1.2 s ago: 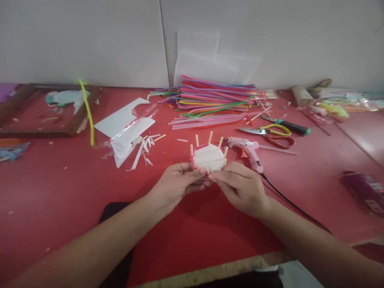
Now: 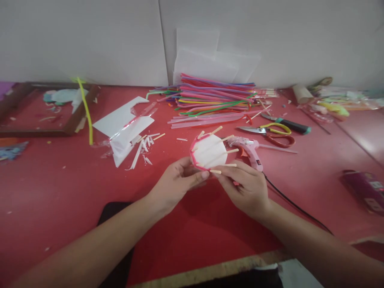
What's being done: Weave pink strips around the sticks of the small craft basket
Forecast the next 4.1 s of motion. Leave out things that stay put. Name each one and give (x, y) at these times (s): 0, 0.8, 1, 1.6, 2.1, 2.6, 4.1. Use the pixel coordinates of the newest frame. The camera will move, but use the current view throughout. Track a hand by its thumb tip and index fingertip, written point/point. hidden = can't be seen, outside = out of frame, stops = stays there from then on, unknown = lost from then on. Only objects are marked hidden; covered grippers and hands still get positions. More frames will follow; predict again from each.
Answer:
small white craft basket with wooden sticks: (209, 152) (205, 153) (206, 154) (207, 152) (202, 154) (200, 153) (203, 152)
right hand: (218, 173)/(210, 172) (227, 166)/(223, 167) (225, 167)/(224, 168) (223, 165)/(227, 167) (223, 163)/(225, 164) (212, 173)/(208, 171) (215, 172)/(209, 170)

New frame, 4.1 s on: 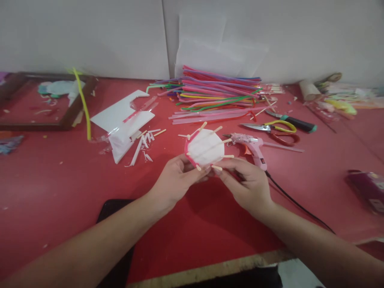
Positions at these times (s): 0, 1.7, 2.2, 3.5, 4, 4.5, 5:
small white craft basket with wooden sticks: (205, 149) (195, 139) stops
pink hot glue gun: (251, 143) (274, 163) (262, 170) (259, 171) (261, 169) (263, 167) (267, 165)
pink pipe cleaner strip: (207, 166) (224, 167) stops
left hand: (213, 166)/(210, 163) (204, 157)/(197, 159) (204, 160)/(200, 159) (203, 160)/(197, 158) stops
right hand: (218, 170)/(212, 168) (262, 167)/(266, 172) (255, 173)/(251, 171) (252, 175)/(253, 173) (253, 174)/(256, 173) (256, 172)/(258, 173) (258, 170)/(260, 172)

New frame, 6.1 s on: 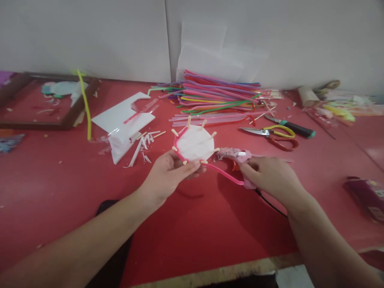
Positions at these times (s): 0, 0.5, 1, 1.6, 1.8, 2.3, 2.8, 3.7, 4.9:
small white craft basket with wooden sticks: (195, 144) (198, 149) (200, 151) (205, 156) (207, 157) (207, 156) (211, 158) (214, 149) (216, 150)
pink pipe cleaner strip: (222, 172) (220, 172) (216, 172) (215, 178) (217, 174) (218, 172) (218, 178) (215, 170) (212, 172)
left hand: (202, 162)/(197, 159) (204, 166)/(200, 161) (206, 167)/(202, 161) (207, 171)/(206, 169) (210, 172)/(209, 168) (211, 174)/(210, 170) (213, 179)/(212, 170) (214, 174)/(215, 165) (218, 172)/(214, 165)
right hand: (245, 164)/(255, 179) (227, 175)/(220, 176) (225, 172)/(220, 172) (229, 184)/(224, 189) (232, 174)/(227, 178) (227, 169)/(225, 171) (226, 174)/(223, 173) (223, 168)/(226, 176) (221, 172)/(223, 182)

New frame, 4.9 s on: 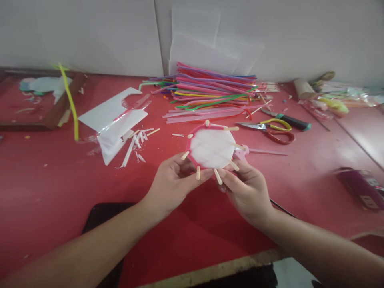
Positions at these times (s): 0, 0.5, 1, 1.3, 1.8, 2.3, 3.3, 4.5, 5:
small white craft basket with wooden sticks: (212, 147) (210, 147) (207, 149) (202, 148) (202, 149) (201, 148) (198, 148) (203, 148) (205, 149)
pink pipe cleaner strip: (209, 170) (208, 169) (205, 169) (201, 167) (217, 167) (213, 171) (207, 166) (210, 168) (213, 167)
left hand: (215, 169)/(211, 162) (213, 168)/(210, 162) (211, 170)/(208, 164) (208, 170)/(205, 163) (208, 172)/(203, 161) (198, 172)/(199, 164) (204, 164)/(203, 162) (203, 162)/(197, 163) (205, 166)/(201, 162)
right hand: (218, 169)/(221, 179) (218, 169)/(221, 178) (216, 168)/(216, 177) (212, 168)/(216, 175) (228, 171)/(231, 177) (228, 179)/(219, 175) (216, 178)/(208, 178) (225, 174)/(220, 176) (226, 163)/(222, 165)

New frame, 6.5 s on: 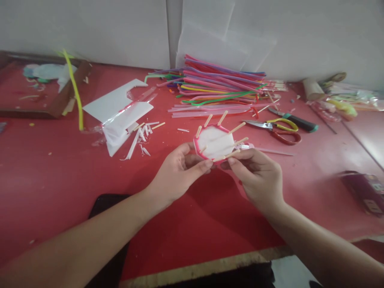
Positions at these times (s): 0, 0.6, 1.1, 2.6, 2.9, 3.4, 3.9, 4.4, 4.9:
left hand: (217, 162)/(210, 149) (217, 164)/(211, 155) (211, 159)/(207, 157) (215, 162)/(210, 160) (215, 162)/(207, 160) (213, 162)/(206, 160) (215, 164)/(210, 158) (214, 165)/(211, 155) (216, 165)/(214, 154)
right hand: (230, 160)/(229, 160) (229, 162)/(229, 162) (224, 165)/(222, 166) (218, 171)/(217, 171) (220, 173)/(217, 176) (228, 164)/(223, 164) (230, 163)/(224, 159) (226, 162)/(224, 159) (225, 164)/(224, 160)

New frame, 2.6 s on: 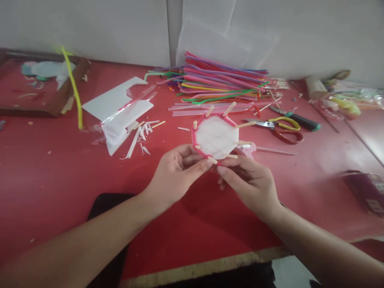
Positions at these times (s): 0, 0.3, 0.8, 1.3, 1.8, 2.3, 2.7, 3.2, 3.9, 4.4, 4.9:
small white craft basket with wooden sticks: (216, 137) (215, 138) (214, 139) (214, 140) (215, 141) (215, 140) (213, 142) (212, 142) (215, 146) stops
left hand: (216, 161)/(211, 159) (216, 162)/(208, 160) (214, 161)/(207, 159) (216, 163)/(210, 157) (215, 164)/(212, 154) (217, 164)/(215, 153) (216, 165)/(212, 157) (217, 163)/(212, 157) (220, 167)/(214, 159) (221, 169)/(214, 159) (222, 169)/(215, 161)
right hand: (219, 170)/(218, 170) (221, 172)/(218, 176) (230, 163)/(224, 163) (231, 162)/(225, 158) (227, 161)/(226, 158) (226, 163)/(225, 159) (224, 164)/(223, 159) (228, 163)/(224, 160) (221, 168)/(217, 162) (222, 169)/(212, 161) (223, 169)/(218, 163)

